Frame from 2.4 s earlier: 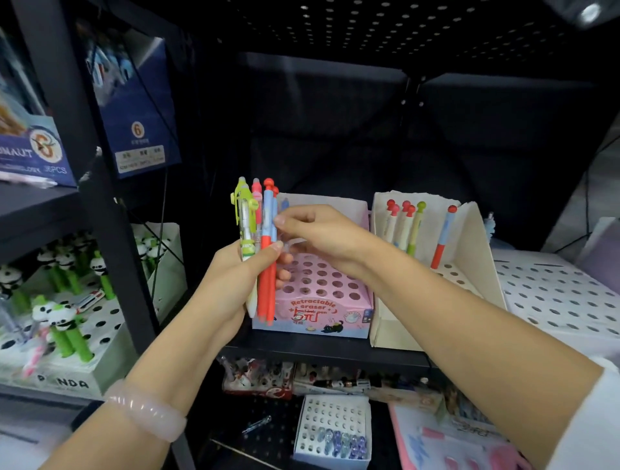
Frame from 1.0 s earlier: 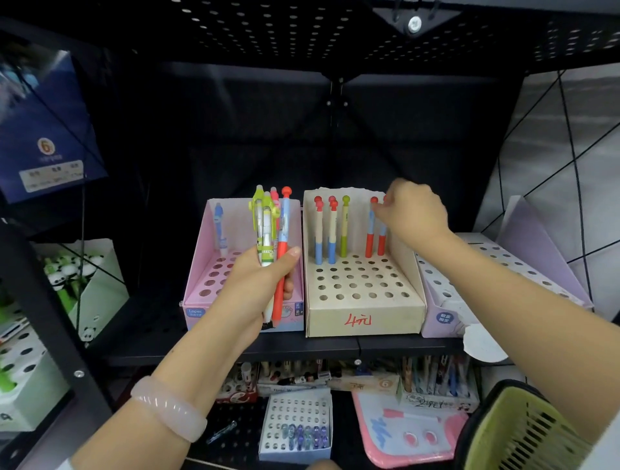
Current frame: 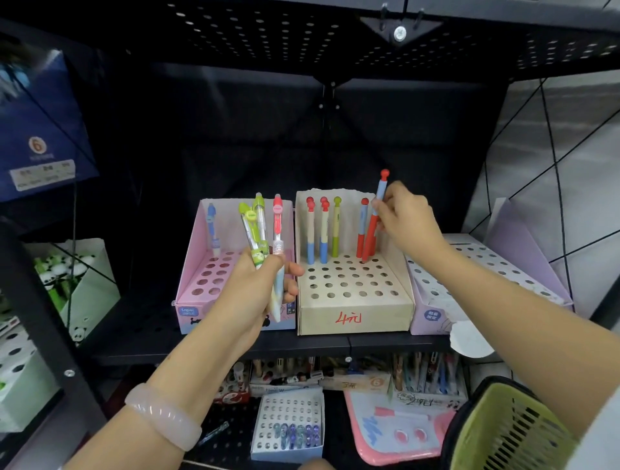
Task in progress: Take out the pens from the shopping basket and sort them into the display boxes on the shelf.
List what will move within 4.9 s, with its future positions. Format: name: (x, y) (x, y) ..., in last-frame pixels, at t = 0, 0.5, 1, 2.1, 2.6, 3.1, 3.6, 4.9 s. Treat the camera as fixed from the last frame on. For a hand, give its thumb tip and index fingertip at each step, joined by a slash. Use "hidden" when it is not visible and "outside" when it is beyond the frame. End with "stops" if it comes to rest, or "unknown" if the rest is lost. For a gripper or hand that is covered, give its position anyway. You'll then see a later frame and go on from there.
red and blue ball-top pen: (375, 215) (362, 237) stops
pink-topped white and blue pen: (278, 247) (284, 249) (271, 230) (240, 228) stops
green and white retractable pen: (263, 242) (264, 245) (233, 243) (176, 245) (254, 217) (303, 210) (255, 234) (265, 213)
green and white retractable pen: (259, 260) (257, 262) (216, 262) (133, 264) (196, 259) (209, 254) outside outside
left hand: (281, 258)/(285, 257) (287, 255)/(285, 255) (250, 245)/(259, 250) (179, 248)/(191, 245) (234, 237)/(246, 241) (215, 244)/(226, 242) (254, 243)/(263, 249) (210, 238)/(218, 222)
right hand: (373, 196)/(379, 200) (333, 203)/(344, 225) (282, 189)/(273, 205) (214, 196)/(222, 202) (266, 180)/(260, 195) (315, 172)/(310, 174) (261, 241)/(259, 240) (263, 186)/(271, 189)

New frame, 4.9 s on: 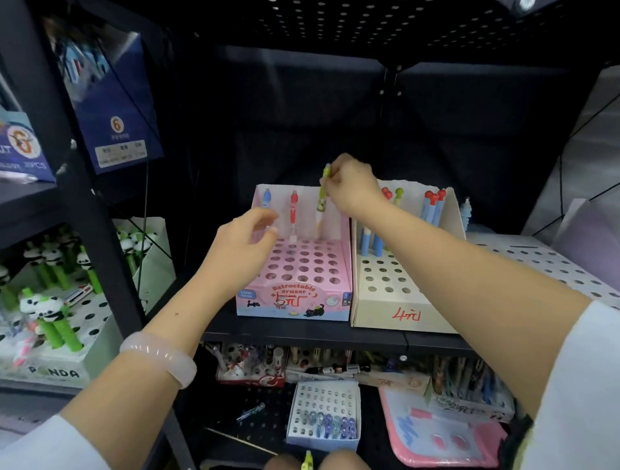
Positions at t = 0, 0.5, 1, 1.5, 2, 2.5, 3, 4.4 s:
green and white retractable pen: (322, 202) (321, 218) stops
green and white retractable pen: (307, 462) (307, 462) (307, 462) (307, 462) outside (331, 201) (333, 214) (339, 219)
left hand: (272, 223)/(278, 208) (268, 231)/(275, 219) (274, 232)/(278, 211) (280, 432)/(292, 411) (271, 442)/(287, 424) (276, 246)/(283, 220) (282, 257)/(286, 229) (562, 403)/(588, 393)
right hand: (323, 174)/(330, 177) (324, 209)/(327, 211) (322, 197)/(316, 202) (319, 468)/(316, 451) (298, 448)/(296, 422) (332, 167)/(332, 151) (340, 203)/(334, 193) (580, 393)/(559, 395)

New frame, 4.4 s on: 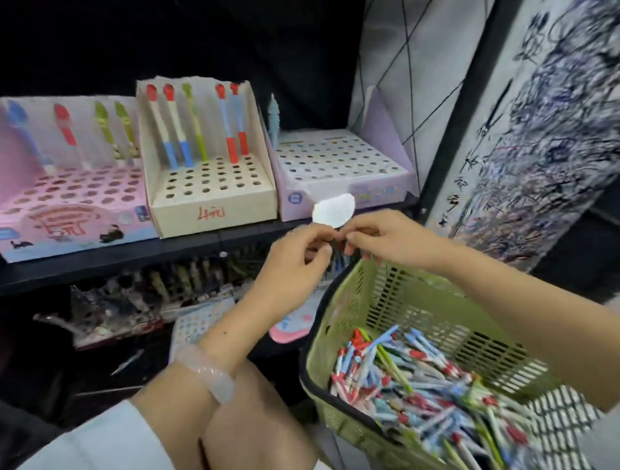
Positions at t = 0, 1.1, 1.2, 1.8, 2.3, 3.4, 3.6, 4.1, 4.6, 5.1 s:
red and blue ball-top pen: hidden hidden hidden (422, 273) (423, 265) (209, 218) (174, 208) (255, 87) (234, 120) (213, 105)
red and blue ball-top pen: hidden hidden hidden (413, 271) (414, 266) (204, 180) (168, 172) (149, 154) (152, 160) (149, 154)
green and white retractable pen: hidden hidden hidden hidden (394, 304) (186, 225) (154, 212) (142, 186) stops
red and blue ball-top pen: hidden hidden hidden hidden hidden (192, 259) (163, 246) (149, 213) stops
red-topped pen with blue badge: hidden hidden hidden hidden (378, 289) (161, 206) (123, 190) (112, 167) (117, 171) (112, 172)
pink-topped white and blue pen: hidden hidden hidden hidden (384, 303) (171, 215) (137, 201) (129, 175) stops
left hand: (327, 244)/(343, 232) (357, 308)/(366, 304) (358, 308)/(366, 304) (429, 339)/(408, 293) (392, 318)/(397, 308) (213, 216)/(219, 214) (177, 199)/(185, 197) (157, 167)/(160, 163) stops
right hand: (347, 235)/(335, 241) (340, 358)/(358, 357) (347, 357)/(351, 363) (392, 287)/(397, 290) (410, 257)/(391, 268) (252, 155)/(231, 90) (204, 151)/(196, 174) (267, 52)/(269, 66) (246, 112)/(249, 125) (147, 105)/(148, 128)

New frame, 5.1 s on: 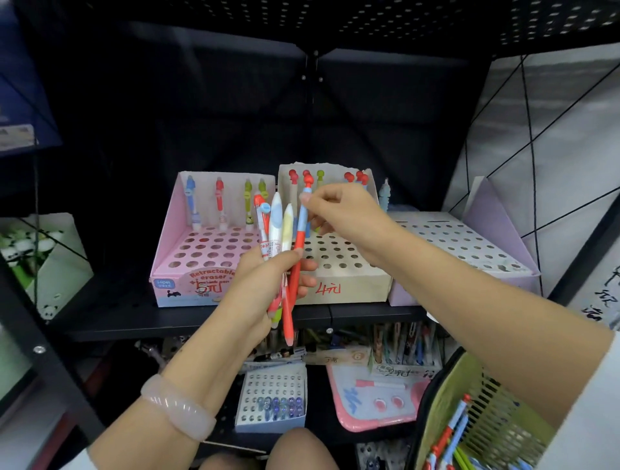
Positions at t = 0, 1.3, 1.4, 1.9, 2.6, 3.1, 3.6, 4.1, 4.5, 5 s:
red and blue ball-top pen: (300, 237) (349, 204) (349, 204) (349, 204) (349, 204) (349, 204) hidden hidden hidden hidden
green and white retractable pen: (284, 262) (279, 266) (283, 267) (275, 240) (229, 244) (220, 264) (249, 193) (244, 209) (245, 198) (245, 198)
red and blue ball-top pen: (284, 288) (277, 291) (280, 292) (241, 258) (200, 260) (197, 273) (181, 266) (177, 269) (200, 263) (374, 180)
red-topped pen with blue badge: (264, 247) (257, 253) (260, 252) (208, 239) (170, 236) (178, 238) (164, 235) (160, 241) (183, 238) (260, 241)
pink-topped white and blue pen: (275, 254) (269, 263) (272, 263) (234, 246) (190, 240) (191, 247) (163, 251) (157, 259) (177, 255) (251, 256)
left hand: (300, 246)/(305, 240) (288, 243)/(289, 251) (291, 243)/(296, 249) (244, 232)/(246, 237) (214, 222)/(221, 226) (218, 236)/(218, 242) (184, 237)/(184, 223) (181, 238)/(192, 239) (203, 230)/(213, 228) (269, 230)/(270, 225)
right hand: (303, 194)/(301, 213) (301, 206)/(301, 222) (276, 222)/(283, 247) (291, 201)/(283, 228) (240, 258)/(242, 256) (205, 216)/(203, 227) (249, 159)/(250, 155) (245, 188)/(254, 192) (194, 214)/(202, 235) (386, 147)/(388, 159)

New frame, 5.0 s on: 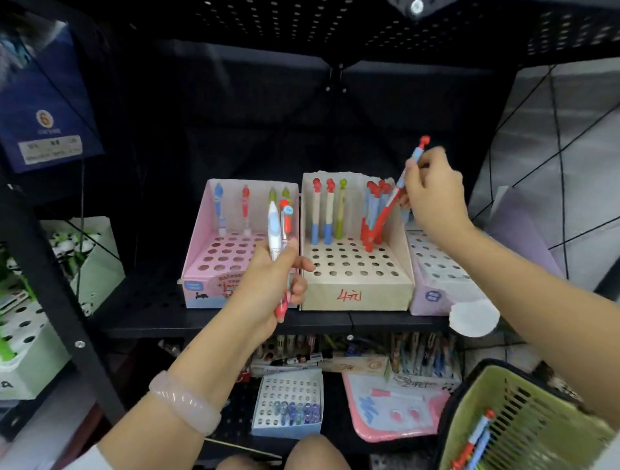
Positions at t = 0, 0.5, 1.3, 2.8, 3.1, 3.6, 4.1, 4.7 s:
red and blue ball-top pen: (398, 190) (399, 205) (388, 214) stops
red-topped pen with blue badge: (287, 248) (306, 250) (285, 246) hidden (259, 216) stops
pink-topped white and blue pen: (277, 262) (296, 261) (267, 262) (177, 233) (184, 217) (206, 212) (252, 181) (240, 214)
left hand: (295, 237)/(296, 232) (312, 239)/(318, 247) (288, 238)/(297, 244) (183, 212)/(207, 217) (195, 214)/(195, 210) (223, 211)/(216, 201) (203, 250)/(194, 218) (205, 259)/(204, 233)
right hand: (410, 157)/(413, 169) (402, 178)/(411, 186) (284, 204)/(287, 221) (226, 196)/(226, 208) (235, 227)/(228, 238) (253, 186)/(243, 191) (258, 151)/(261, 147) (248, 199)/(252, 200)

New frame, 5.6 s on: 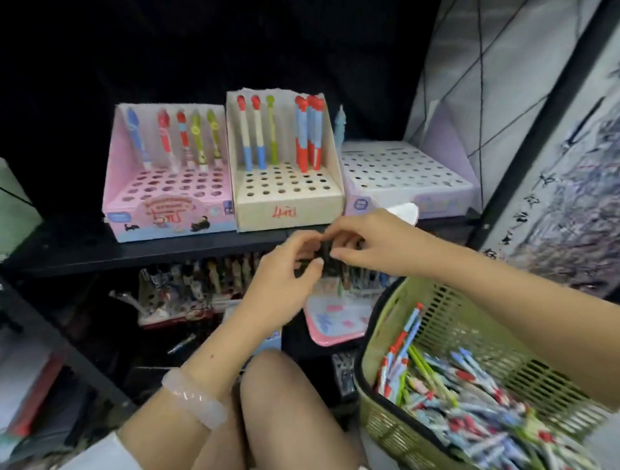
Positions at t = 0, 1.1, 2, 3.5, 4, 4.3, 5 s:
green and cream ball-top pen: hidden hidden (474, 310) (444, 347) (426, 305) (370, 265) (288, 87)
bunch of red, blue and green pens: hidden (397, 352) (451, 346) (425, 344) (398, 305) (342, 277) (193, 189)
left hand: (322, 256)/(332, 237) (413, 330)/(433, 333) (475, 371)/(455, 324) (453, 332)/(466, 347) (424, 302)/(427, 300) (363, 264)/(379, 269) (208, 173)/(219, 183)
right hand: (326, 251)/(318, 238) (380, 357)/(382, 363) (444, 315)/(448, 322) (458, 328)/(443, 327) (458, 266)/(454, 245) (385, 234)/(379, 242) (287, 65)/(296, 63)

